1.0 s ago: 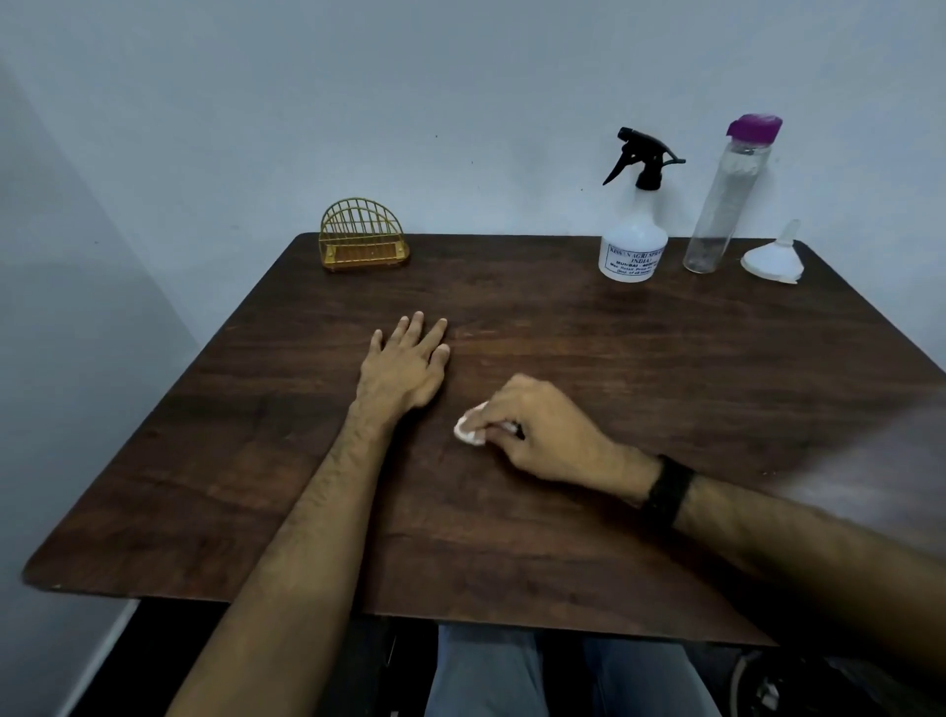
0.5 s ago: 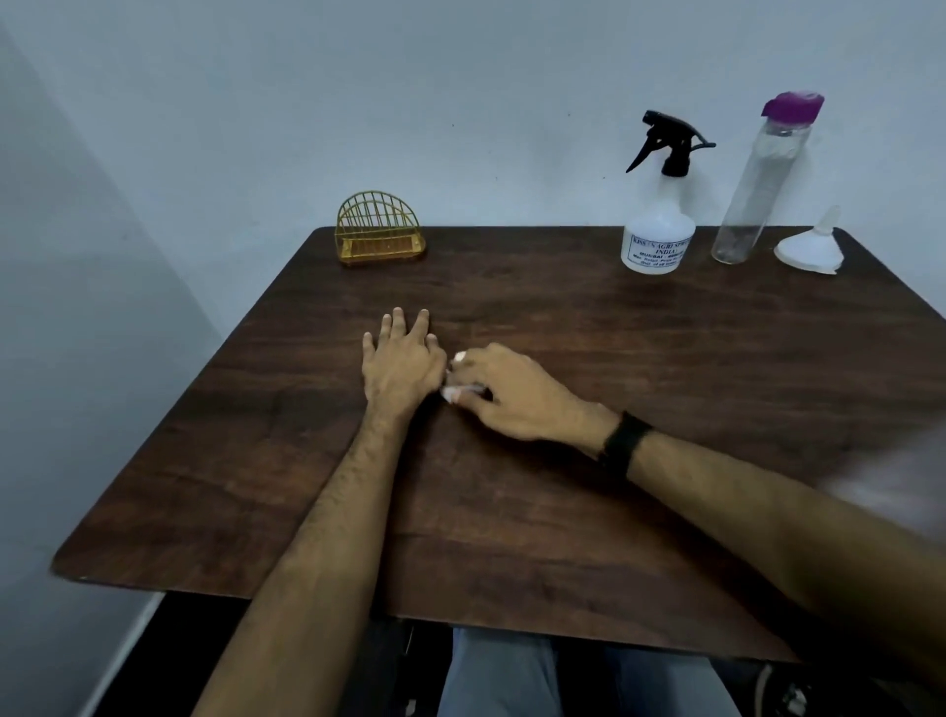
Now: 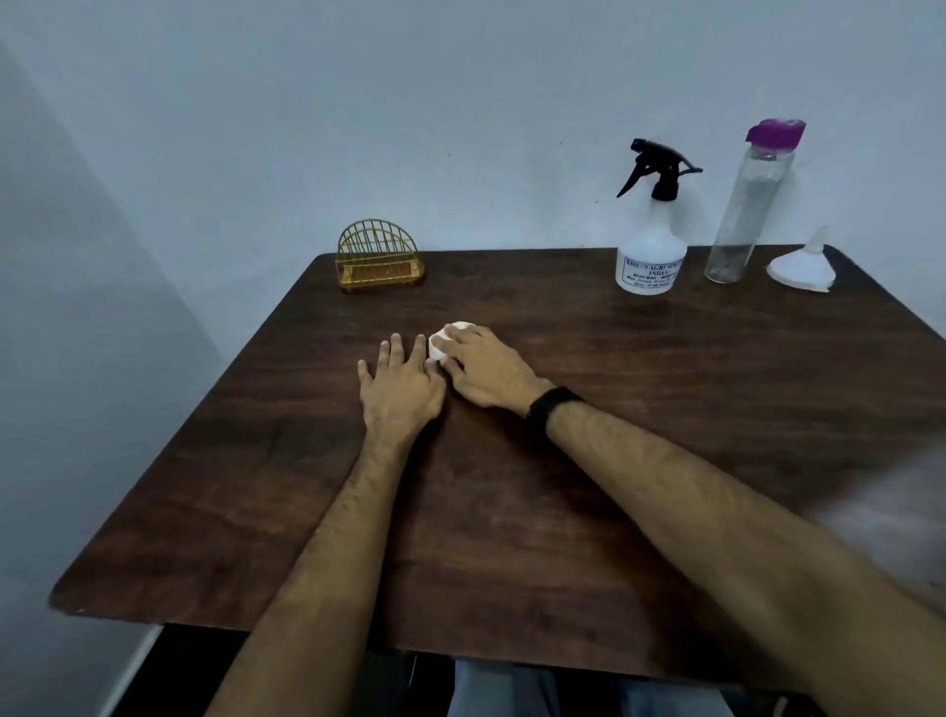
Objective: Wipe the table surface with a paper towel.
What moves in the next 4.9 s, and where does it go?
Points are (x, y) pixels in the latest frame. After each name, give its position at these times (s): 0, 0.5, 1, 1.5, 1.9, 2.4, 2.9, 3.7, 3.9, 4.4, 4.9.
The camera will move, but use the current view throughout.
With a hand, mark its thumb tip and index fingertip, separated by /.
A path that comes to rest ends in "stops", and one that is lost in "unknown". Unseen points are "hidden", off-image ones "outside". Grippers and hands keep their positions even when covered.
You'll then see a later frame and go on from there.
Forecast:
crumpled white paper towel: (445, 339) (555, 327) (573, 312) (573, 323) (540, 392) (483, 327) (484, 460) (591, 410) (669, 325) (549, 314) (645, 341)
left hand: (429, 361)/(417, 335) (440, 358)/(414, 334) (431, 359)/(414, 334) (437, 357)/(414, 333) (437, 358)/(414, 335) (434, 359)/(411, 335) (435, 359)/(413, 336) (516, 351)/(489, 325) stops
right hand: (447, 360)/(439, 340) (531, 354)/(543, 334) (578, 323)/(567, 324) (586, 332)/(573, 325) (552, 389)/(537, 388) (485, 327)/(480, 324) (496, 456)/(484, 457) (606, 416)/(594, 407) (678, 330)/(668, 324) (553, 321)/(549, 319) (660, 347)/(645, 344)

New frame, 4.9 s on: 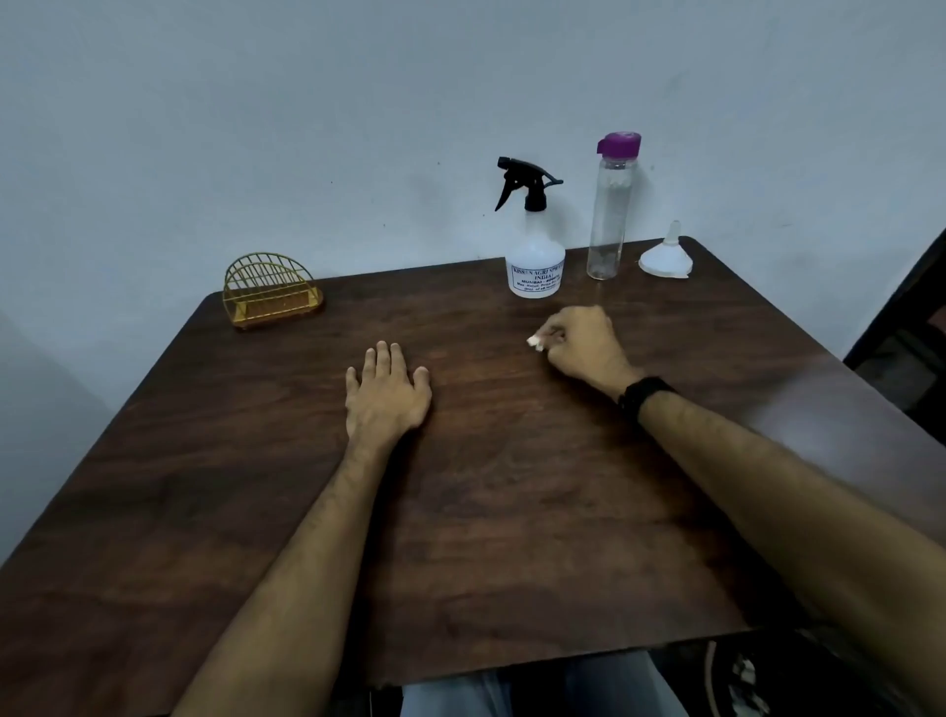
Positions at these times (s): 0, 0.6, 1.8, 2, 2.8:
crumpled white paper towel: (537, 342) (549, 367) (675, 365) (660, 403) outside
left hand: (419, 367)/(390, 345) (424, 382)/(395, 359) (433, 400)/(404, 372) (451, 399)/(412, 376) outside
right hand: (550, 345)/(537, 344) (560, 368)/(554, 366) (690, 372)/(676, 368) (670, 408)/(662, 407) outside

